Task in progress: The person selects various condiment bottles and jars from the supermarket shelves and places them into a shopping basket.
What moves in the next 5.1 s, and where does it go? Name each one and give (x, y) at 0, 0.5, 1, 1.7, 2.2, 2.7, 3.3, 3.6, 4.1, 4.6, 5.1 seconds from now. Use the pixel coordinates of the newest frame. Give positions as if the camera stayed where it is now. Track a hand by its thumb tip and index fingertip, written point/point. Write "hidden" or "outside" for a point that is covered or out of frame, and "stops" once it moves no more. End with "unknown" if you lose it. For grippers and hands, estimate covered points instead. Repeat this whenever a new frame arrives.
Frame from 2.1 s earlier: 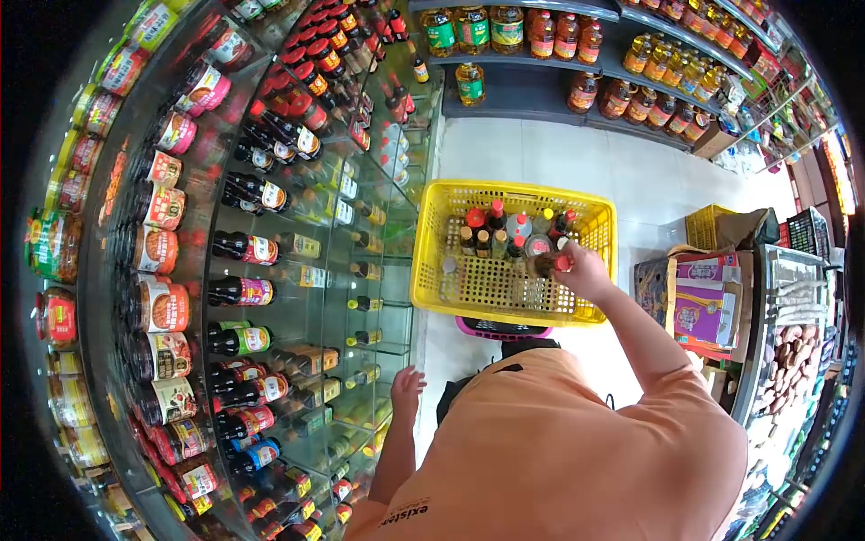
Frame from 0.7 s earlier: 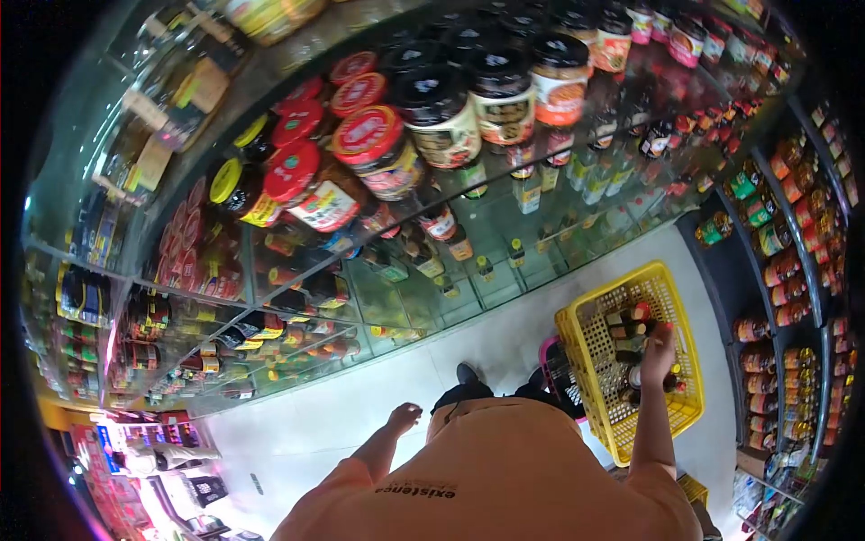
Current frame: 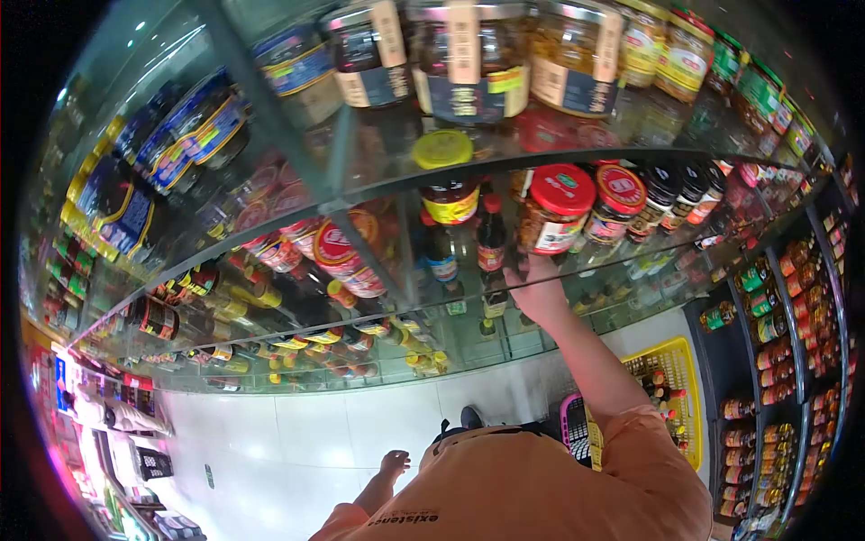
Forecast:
soy sauce bottle with red label and red cap: (491, 237) (496, 267) (566, 382) (693, 425) (653, 443) (645, 444) stops
sauce jar with orange label and black lid: (704, 196) (704, 196) (704, 196) (704, 196) (704, 196) (704, 196) (704, 196) (705, 194) (720, 302) (621, 403) (660, 425)
left hand: (407, 452)/(408, 453) (404, 445)/(405, 444) (530, 406)/(530, 373) (581, 394)/(575, 391) (489, 433)/(484, 432) (505, 441)/(502, 439) (480, 446)/(476, 445) (455, 455)/(453, 455) (484, 407)/(480, 396) (612, 385)/(613, 389) (576, 406)/(570, 406)
right hand: (506, 272)/(518, 244) (489, 268)/(503, 237) (598, 381)/(614, 364) (702, 438)/(709, 432) (656, 448)/(658, 444) (644, 453)/(648, 444) (757, 284)/(765, 269) (721, 208)/(734, 174) (723, 310)/(748, 287) (644, 419)/(657, 399) (655, 429)/(663, 417)

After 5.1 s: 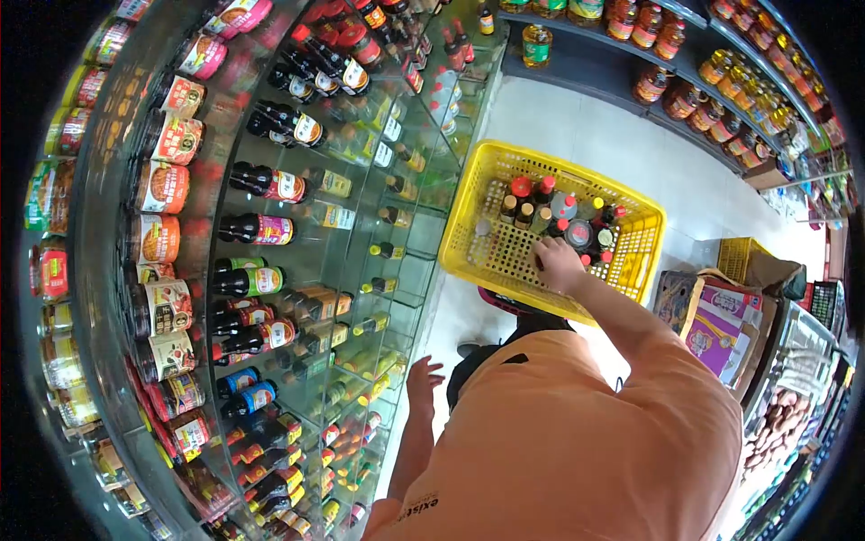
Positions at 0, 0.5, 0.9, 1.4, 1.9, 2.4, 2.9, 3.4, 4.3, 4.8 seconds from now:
pickle jar with green label and green lid: (49, 196) (49, 196) (49, 196) (49, 196) (46, 192) hidden (355, 363) (454, 356) (535, 251) (533, 253)
left hand: (424, 364)/(430, 359) (466, 462)/(462, 459) (464, 458)/(465, 458) (462, 430)/(459, 426) (434, 430)/(439, 430) (405, 430)/(410, 428) (342, 414)/(317, 366) (422, 338)/(445, 335) (476, 457)/(475, 457) (463, 439)/(465, 436)
right hand: (540, 275)/(537, 253) (548, 266)/(540, 255) (546, 264)/(545, 259) (400, 186)/(401, 181) unknown

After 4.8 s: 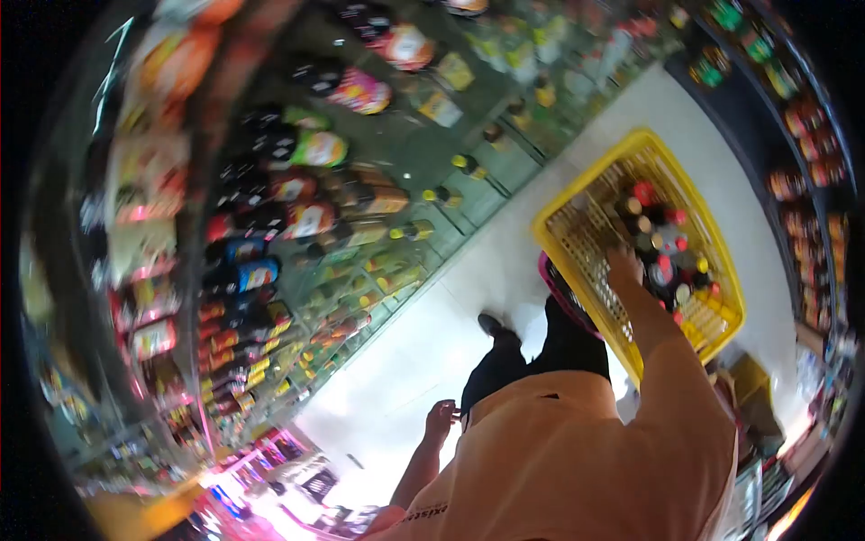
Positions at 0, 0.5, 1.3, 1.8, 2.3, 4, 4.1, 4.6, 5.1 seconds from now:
dark jar with blue label and blue lid: (120, 443) (120, 443) (133, 468) (300, 459) (423, 415) hidden hidden hidden hidden
left hand: (449, 405)/(452, 402) (313, 399)/(312, 400) (144, 468)/(134, 469) (321, 461)/(286, 447) (417, 409)/(398, 384) (438, 423)/(442, 423) (434, 421)/(438, 420) (203, 464)/(207, 465) (142, 442)/(137, 440)
right hand: (616, 272)/(613, 255) (629, 259)/(633, 264) (474, 375)/(479, 374) (335, 463)/(327, 443) (444, 440)/(438, 408) (610, 257)/(613, 255) (612, 257)/(615, 255) (538, 300)/(543, 292) (480, 350)/(481, 348)

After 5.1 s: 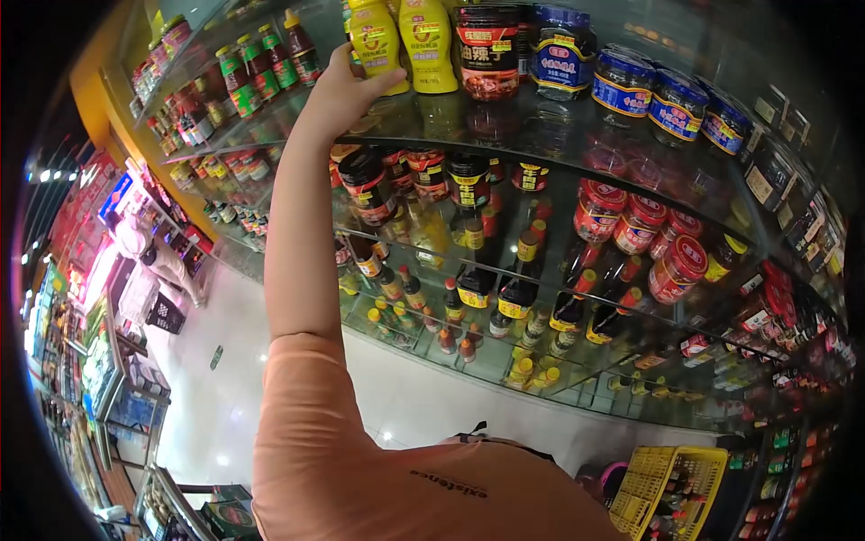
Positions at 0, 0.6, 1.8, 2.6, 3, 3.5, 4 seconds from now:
yellow squeeze bottle: (376, 43) (304, 190) (596, 454) (652, 460) (668, 474) (694, 482) (674, 470)
dark chili sauce jar with black lid: (368, 187) (368, 187) (347, 243) (433, 323) (532, 396) (561, 477) (499, 514)
left hand: (400, 74)/(357, 53) (329, 265)/(340, 198) (376, 245)/(360, 225) (460, 336)/(428, 307) (542, 406)/(522, 378) (557, 489)/(555, 473) (504, 525)/(489, 512)
right hand: (581, 479)/(578, 479) (571, 451)/(572, 450) (597, 456)/(608, 450) (661, 458)/(670, 446) (669, 478)/(678, 475) (698, 484)/(702, 487) (675, 468)/(680, 467)

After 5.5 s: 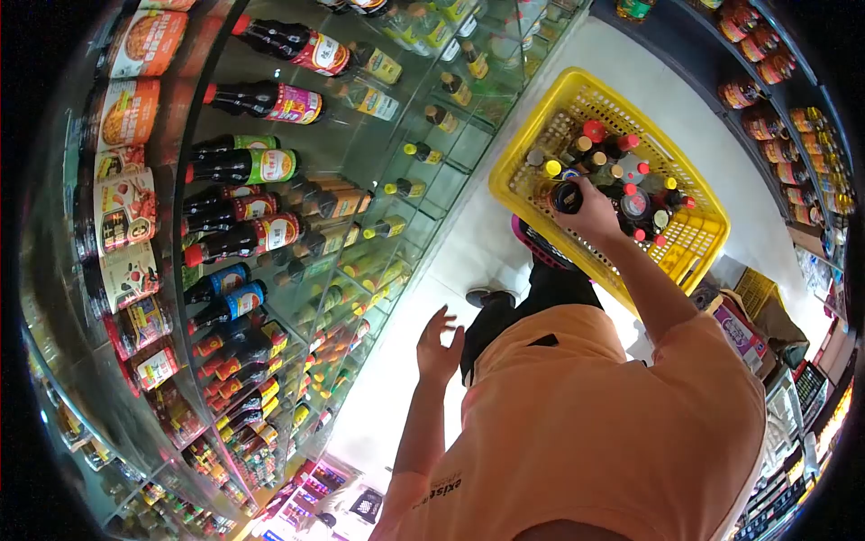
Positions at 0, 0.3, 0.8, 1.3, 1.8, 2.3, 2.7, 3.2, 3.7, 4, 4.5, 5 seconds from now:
dark chili sauce jar with black lid: (562, 197) (539, 198) hidden hidden hidden hidden hidden hidden hidden hidden (542, 201) (542, 201)
slim glass bottle with gold cap: hidden hidden hidden hidden (305, 390) (303, 353) (333, 428) (334, 441) (460, 412) (566, 330) (579, 218) (567, 218)
large dark sauce bottle with gold cap: (250, 414) (250, 414) (250, 414) (250, 414) (250, 414) (250, 414) (250, 414) (250, 414) (255, 418) (290, 450) (367, 436) (385, 418)
left hand: (461, 329)/(447, 308) (449, 386)/(440, 378) (461, 410)/(455, 406) (424, 401)/(422, 396) (310, 383)/(309, 381) (303, 344)/(296, 340) (342, 421)/(329, 419) (263, 437)/(260, 441) (249, 417)/(248, 419) (280, 448)/(277, 449) (359, 436)/(351, 430) (382, 417)/(367, 409)
right hand: (557, 217)/(570, 183) (541, 214)/(546, 185) (531, 207)/(530, 184) (576, 219)/(578, 215) (523, 332)/(527, 321) (514, 394)/(524, 384) (371, 427)/(366, 414) (344, 444)/(339, 431) (457, 394)/(472, 379) (568, 315)/(592, 290) (573, 217)/(584, 206) (563, 220)/(566, 208)

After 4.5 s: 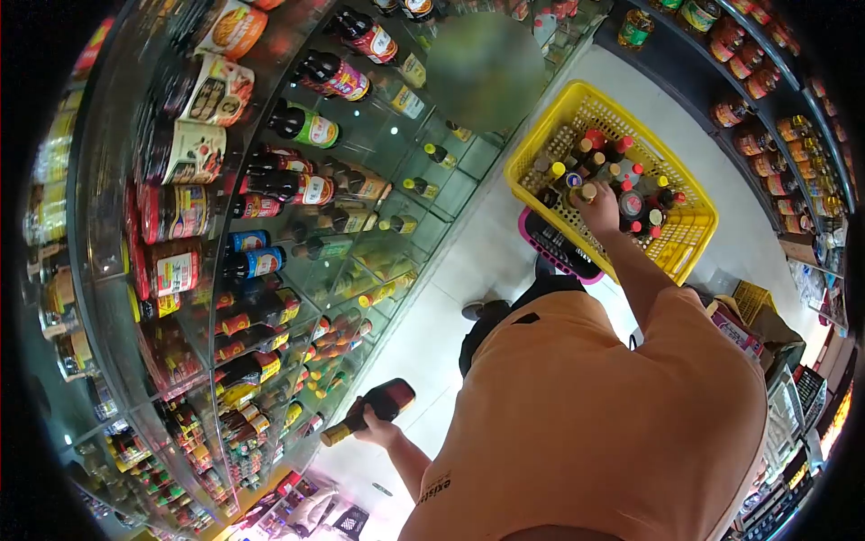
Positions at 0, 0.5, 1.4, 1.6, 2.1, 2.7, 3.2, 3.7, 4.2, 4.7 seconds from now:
large dark sauce bottle with gold cap: (373, 408) (399, 379) (592, 278) (639, 246) (611, 227) (592, 225) (590, 223) hidden hidden hidden
left hand: (365, 408)/(356, 403) (396, 377)/(380, 370) (601, 281)/(602, 253) (586, 260)/(581, 213) (437, 353)/(428, 344) (432, 381)/(426, 376) (440, 375)/(433, 367) (438, 372)/(432, 367) (411, 407)/(413, 406) (408, 434)/(411, 432)
right hand: (577, 197)/(586, 188) (567, 212)/(570, 202) (594, 293)/(598, 260) (641, 260)/(651, 242) (615, 233)/(619, 217) (595, 236)/(595, 221) (602, 239)/(600, 218) (577, 270)/(579, 266) (541, 300)/(543, 294) (464, 307)/(468, 304)

